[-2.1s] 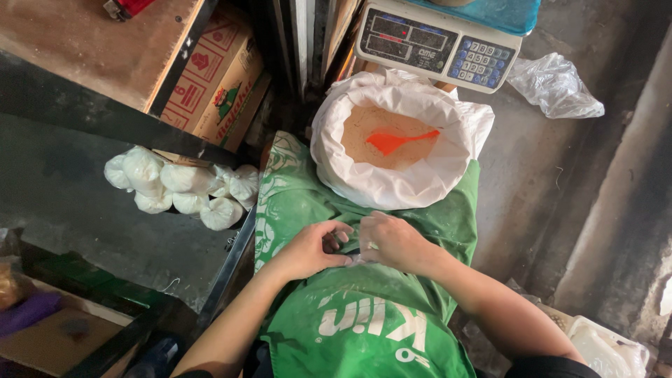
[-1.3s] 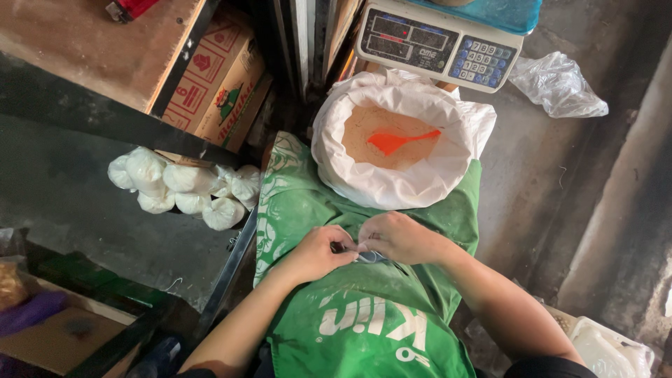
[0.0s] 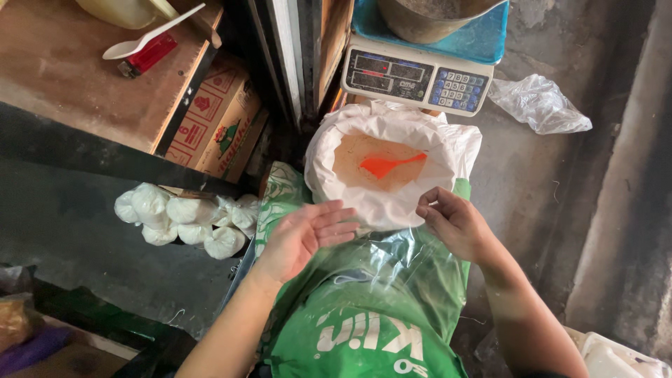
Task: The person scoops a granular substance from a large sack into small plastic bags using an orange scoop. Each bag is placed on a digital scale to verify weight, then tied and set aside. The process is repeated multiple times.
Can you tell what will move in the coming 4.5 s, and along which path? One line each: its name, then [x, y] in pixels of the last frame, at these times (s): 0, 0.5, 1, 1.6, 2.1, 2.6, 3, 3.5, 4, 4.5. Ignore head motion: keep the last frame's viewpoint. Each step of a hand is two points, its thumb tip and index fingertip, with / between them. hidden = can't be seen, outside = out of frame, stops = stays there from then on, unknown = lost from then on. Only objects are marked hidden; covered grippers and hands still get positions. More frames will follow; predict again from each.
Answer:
small clear plastic bag: [391, 260] [385, 250] [384, 238] [358, 193] [358, 205] [388, 191] [384, 203] [383, 200] [393, 211] [379, 163]
left hand: [305, 208]/[341, 205] [327, 224]/[332, 228] [332, 226]/[328, 233] [345, 223]/[343, 228] [352, 232]/[344, 223] [361, 246]/[364, 231] [342, 224]/[348, 226] [346, 234]/[359, 230] [365, 246]/[388, 220] [343, 170]/[359, 146]
right hand: [421, 212]/[422, 212] [421, 214]/[420, 214] [416, 213]/[414, 213] [356, 232]/[355, 227] [374, 216]/[374, 216] [406, 202]/[415, 203] [395, 212]/[403, 213] [403, 221]/[412, 220] [431, 232]/[446, 232] [398, 241]/[391, 217]

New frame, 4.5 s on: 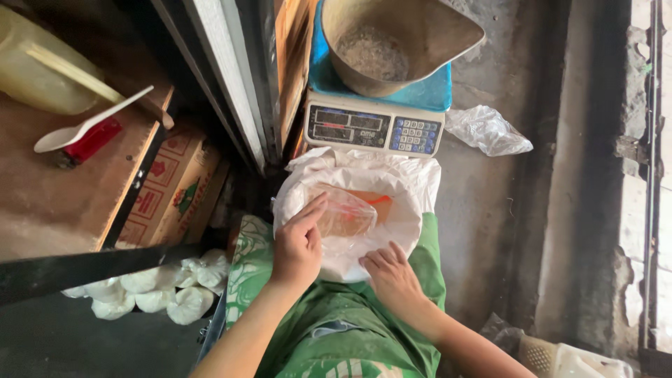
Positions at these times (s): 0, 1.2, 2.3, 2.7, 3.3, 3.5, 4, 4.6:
small clear plastic bag: [344, 215] [317, 215] [321, 211] [319, 207] [330, 208] [341, 213] [352, 225] [328, 215]
orange plastic scoop: [368, 205] [341, 215] [338, 219] [337, 221] [373, 232] [383, 234] [365, 231] [365, 214]
left hand: [310, 225]/[323, 200] [287, 220]/[296, 195] [289, 211]/[298, 188] [284, 201]/[291, 178] [303, 205]/[310, 182] [315, 210]/[324, 188] [342, 224]/[356, 210] [309, 210]/[317, 189]
right hand: [371, 283]/[361, 260] [335, 205]/[332, 200] [328, 229]/[323, 221] [356, 225]/[362, 223] [403, 239]/[405, 237] [413, 239]/[417, 240] [387, 232]/[391, 233] [403, 230]/[398, 218]

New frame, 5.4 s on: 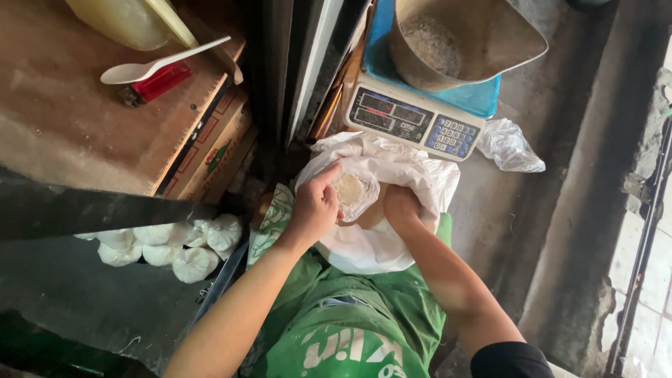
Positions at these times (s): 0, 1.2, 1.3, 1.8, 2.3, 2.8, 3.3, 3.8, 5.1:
small clear plastic bag: [352, 191] [356, 186] [357, 186] [358, 187] [359, 180] [360, 178] [370, 192] [386, 208] [356, 192]
orange plastic scoop: hidden hidden hidden hidden [342, 216] [366, 216] [414, 216] [402, 208] hidden
left hand: [332, 185]/[344, 165] [337, 180]/[350, 162] [338, 180]/[350, 161] [336, 179]/[349, 162] [338, 171]/[352, 153] [338, 163]/[355, 142] [350, 183]/[365, 163] [373, 199]/[385, 182] [337, 186]/[353, 166]
right hand: [390, 199]/[393, 190] [361, 202]/[359, 187] [357, 204]/[355, 186] [345, 214]/[342, 195] [358, 214]/[350, 210] [393, 222]/[396, 224] [446, 230]/[441, 226] [432, 218]/[431, 220] [381, 206]/[382, 203]

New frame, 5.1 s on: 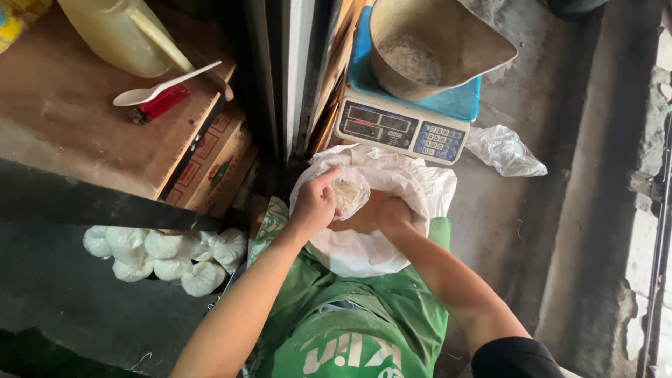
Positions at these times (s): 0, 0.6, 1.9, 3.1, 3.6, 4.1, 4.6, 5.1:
small clear plastic bag: [348, 193] [350, 187] [356, 180] [384, 211] [371, 217] [356, 188] [354, 175] [352, 172]
orange plastic scoop: hidden hidden [368, 221] [396, 209] [376, 206] [402, 209] [371, 214] [347, 217]
left hand: [329, 188]/[343, 169] [334, 179]/[347, 161] [337, 167]/[353, 147] [372, 205]/[385, 185] [359, 205]/[374, 189] [334, 187]/[351, 165] [333, 171]/[351, 151] [329, 165]/[347, 144]
right hand: [382, 214]/[384, 210] [355, 228]/[354, 222] [396, 227]/[400, 229] [417, 215]/[422, 218] [403, 230]/[399, 223] [431, 225]/[430, 218] [346, 214]/[349, 201] [351, 228]/[363, 228]

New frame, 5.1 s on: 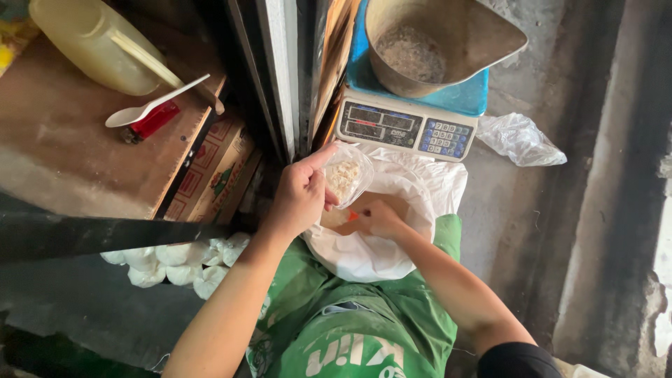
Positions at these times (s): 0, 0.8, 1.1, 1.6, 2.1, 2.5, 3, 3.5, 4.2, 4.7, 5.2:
small clear plastic bag: [345, 175] [371, 196] [385, 211] [373, 221] [365, 204] [365, 203] [373, 217] [372, 215] [400, 191] [485, 24] [443, 54]
orange plastic scoop: [348, 216] [429, 213] [405, 208] [388, 209] [396, 242] [405, 230] [400, 170] [390, 166] [461, 100] outside [537, 10]
left hand: [321, 169]/[339, 147] [351, 188]/[369, 163] [372, 204]/[390, 182] [355, 208]/[374, 188] [346, 201]/[364, 182] [345, 203]/[363, 183] [355, 219]/[375, 198] [354, 223]/[370, 200] [374, 164]/[401, 146] outside [424, 46]/[423, 15]
right hand: [352, 227]/[364, 226] [470, 233]/[464, 229] [436, 221]/[433, 219] [427, 234]/[419, 214] [419, 267]/[420, 256] [425, 267]/[426, 261] [387, 217]/[408, 204] [404, 205]/[409, 200] [453, 162]/[455, 166] outside [502, 62]/[518, 65]

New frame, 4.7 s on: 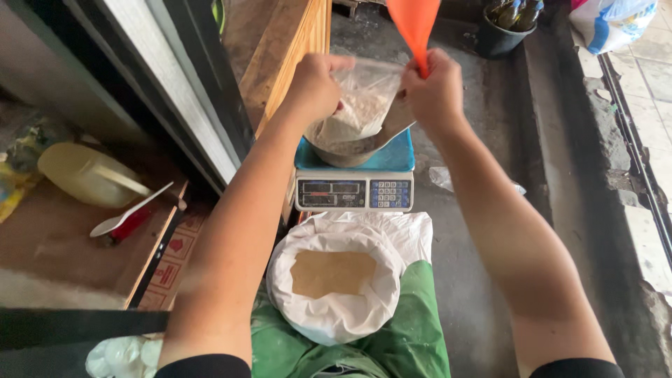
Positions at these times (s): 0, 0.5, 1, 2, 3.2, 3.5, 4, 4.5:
small clear plastic bag: [357, 105] [347, 127] [347, 127] [347, 127] [347, 127] [347, 127] [344, 111] [292, 299]
orange plastic scoop: [415, 21] [393, 82] [345, 270] [339, 276] [293, 319] stops
left hand: [331, 86]/[350, 64] [321, 128]/[315, 108] [317, 282]/[321, 270] [309, 265]/[294, 244] [305, 237]/[306, 227] [312, 252]/[315, 240] [277, 271]/[275, 251] [247, 370]/[237, 311]
right hand: [406, 73]/[409, 73] [386, 124]/[402, 123] [368, 279]/[373, 274] [365, 276]/[362, 274] [344, 242]/[349, 216] [359, 156]/[367, 115] [370, 90]/[363, 94] [323, 271]/[311, 273]

